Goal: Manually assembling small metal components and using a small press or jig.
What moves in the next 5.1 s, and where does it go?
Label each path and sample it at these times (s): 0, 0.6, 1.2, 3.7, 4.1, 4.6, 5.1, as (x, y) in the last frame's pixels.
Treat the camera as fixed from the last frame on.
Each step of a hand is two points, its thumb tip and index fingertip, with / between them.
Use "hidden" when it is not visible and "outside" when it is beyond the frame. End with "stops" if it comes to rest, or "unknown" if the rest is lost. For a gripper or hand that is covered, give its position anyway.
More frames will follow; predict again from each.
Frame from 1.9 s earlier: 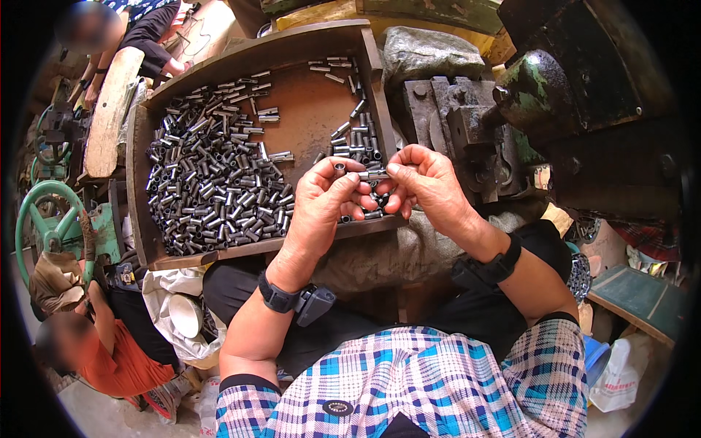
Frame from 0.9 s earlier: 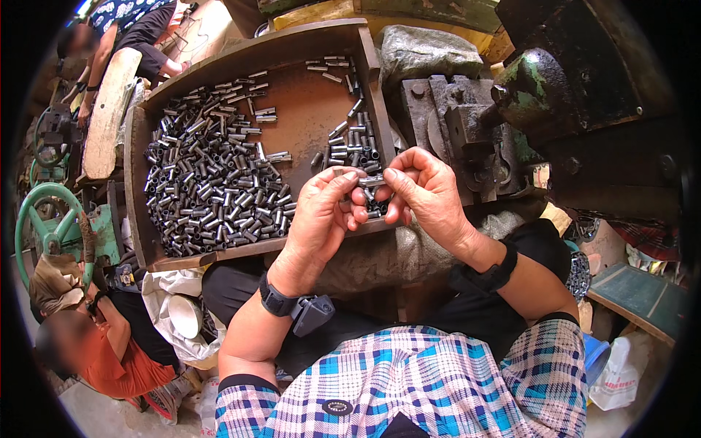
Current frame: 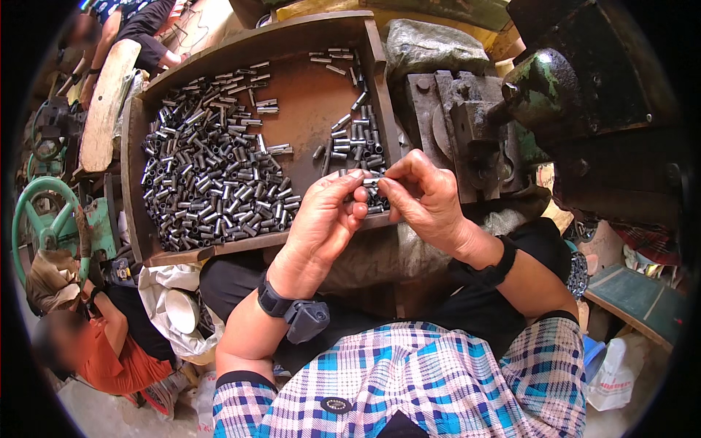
small steel tube assembly: (371, 182) (378, 178) (353, 166) (448, 127) (448, 127) (432, 134) hidden
press handwheel with red plaid cloth: (646, 235) (646, 235) (646, 235) hidden hidden (676, 215) (666, 240)
left hand: (351, 171)/(358, 176) (365, 176)/(371, 175) (356, 173)/(356, 169) (444, 129)/(445, 125) (445, 127)/(445, 124) (417, 138)/(414, 135) (356, 194)/(348, 181)
right hand: (384, 183)/(393, 182) (395, 165)/(396, 172) (572, 337)/(623, 307) unknown

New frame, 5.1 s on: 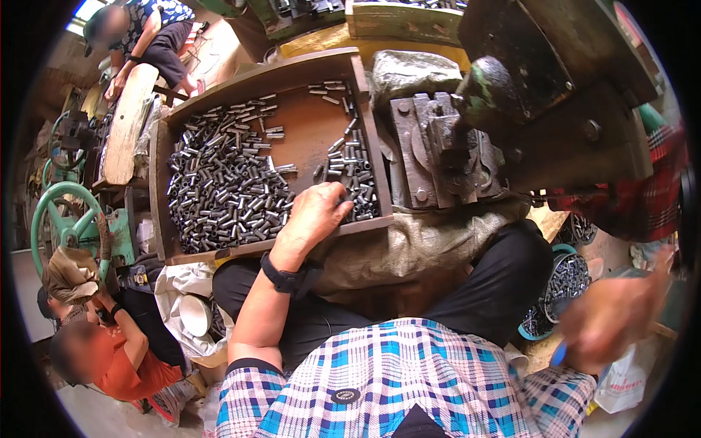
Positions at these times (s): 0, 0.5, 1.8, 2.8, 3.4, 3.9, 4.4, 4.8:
small steel tube assembly: hidden hidden (364, 184) (371, 181) (375, 186) stops
left hand: (356, 203)/(349, 192) (352, 211)/(345, 206) (343, 174)/(352, 174) (353, 172)/(359, 171) (359, 182)/(365, 182) (360, 184)/(367, 183) (363, 190)/(368, 188) (362, 187)/(360, 185)
right hand: (566, 314)/(615, 295) (353, 146)/(348, 140) (382, 185)/(378, 190) (387, 176)/(382, 183) (391, 177)/(387, 183) (389, 181)/(387, 188) stops

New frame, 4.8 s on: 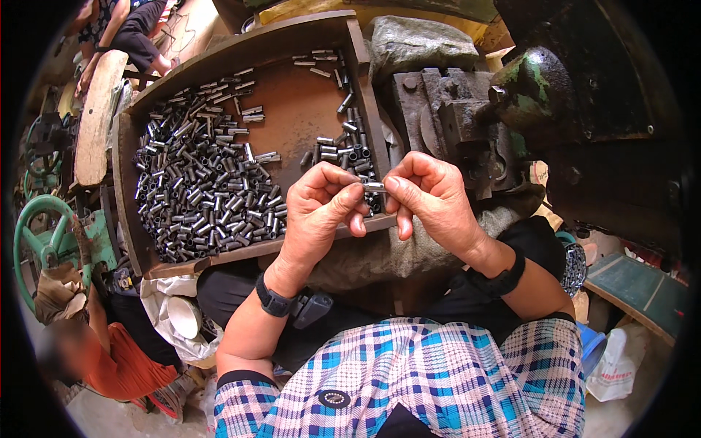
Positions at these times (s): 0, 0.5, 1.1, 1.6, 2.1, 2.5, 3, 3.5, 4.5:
small steel tube assembly: (373, 186) (379, 202) (381, 203) (375, 201) (374, 186) (373, 188) (371, 191) (372, 203) (373, 194)
left hand: (357, 186)/(354, 183) (361, 202)/(357, 200) (364, 198)/(360, 199) (360, 198)/(362, 193) (358, 188)/(367, 178) (354, 186)/(360, 179) (348, 184)/(358, 181) (351, 196)/(361, 194) (355, 190)/(364, 186)
right hand: (392, 181)/(393, 191) (393, 191)/(395, 202) (394, 204)/(397, 211) (390, 203)/(396, 205) (389, 185)/(389, 201) (388, 189)/(386, 203) (383, 199)/(387, 205) (384, 204)/(392, 216) (385, 191)/(384, 207)

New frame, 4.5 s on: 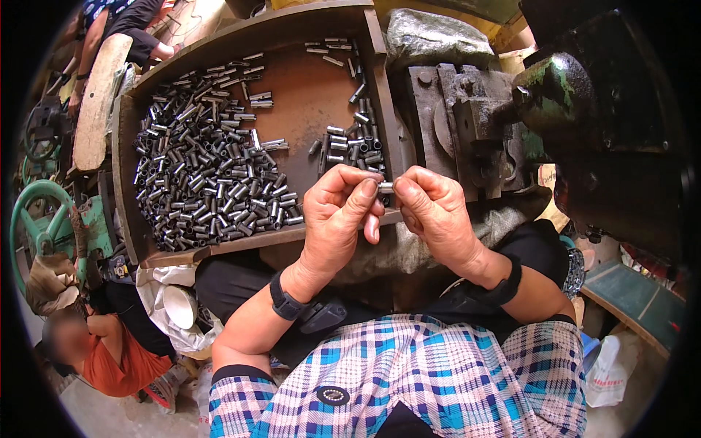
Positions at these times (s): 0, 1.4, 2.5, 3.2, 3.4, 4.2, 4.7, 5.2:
small steel tube assembly: (386, 187) (372, 189) (365, 213) (362, 220) (360, 225) (389, 180) (390, 178) (398, 180)
left hand: (368, 182)/(376, 179) (346, 151)/(370, 165) (343, 152)/(403, 178) (333, 162)/(394, 184) (332, 165)/(391, 188) (374, 176)/(382, 166) (380, 178)/(385, 171) (384, 180)/(387, 173)
right hand: (399, 185)/(396, 201) (393, 187)/(393, 197) (376, 210)/(378, 215) (373, 214)/(373, 223) (374, 219)/(372, 228) (404, 169)/(402, 191) (399, 171)/(399, 190) (410, 168)/(406, 188)

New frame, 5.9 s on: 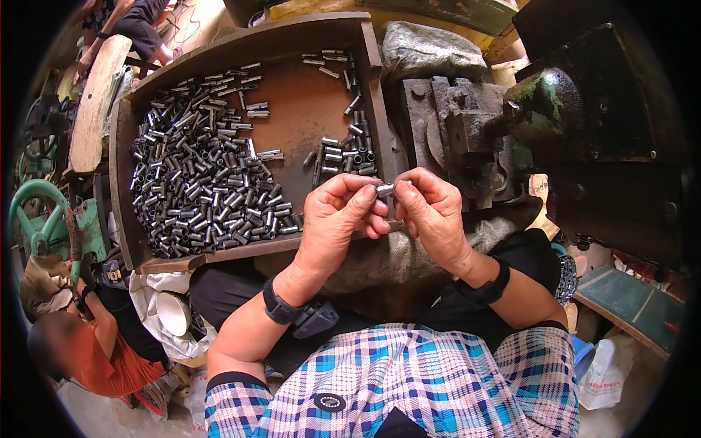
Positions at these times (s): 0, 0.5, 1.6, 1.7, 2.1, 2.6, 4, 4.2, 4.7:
small steel tube assembly: (384, 189) (390, 202) (473, 194) (466, 193) (488, 208) (469, 206) (428, 226) (428, 230) (422, 227)
left hand: (369, 190)/(378, 184) (375, 197)/(386, 198) (402, 211)/(409, 199) (402, 213)/(409, 202) (407, 221)/(414, 210) (410, 219)/(417, 208) (417, 231)/(422, 219) (417, 233)/(422, 225) (410, 225)/(416, 224)
right hand: (399, 187)/(394, 195) (402, 202)/(402, 207) (471, 193)/(480, 203) (474, 191)/(481, 203) (494, 210)/(500, 215) (462, 204)/(469, 213) (441, 219)/(439, 236) (441, 226)/(436, 240) (432, 223)/(429, 237)

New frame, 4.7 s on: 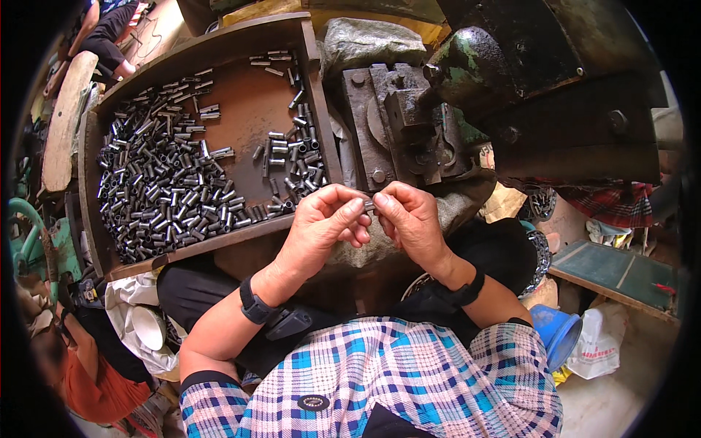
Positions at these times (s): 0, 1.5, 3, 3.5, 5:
small steel tube assembly: (369, 204) (428, 179) hidden hidden hidden
short steel sleeve: hidden hidden (216, 165) hidden (278, 162)
small steel tube assembly: hidden hidden (260, 155) (302, 167) (308, 163)
left hand: (356, 201)/(363, 202) (362, 207)/(366, 199) (216, 173)/(222, 161) (277, 187)/(262, 182) (291, 166)/(297, 160)
right hand: (378, 198)/(378, 213) (435, 177)/(438, 189) (284, 165)/(271, 159) (303, 166)/(310, 156) (324, 161)/(325, 161)

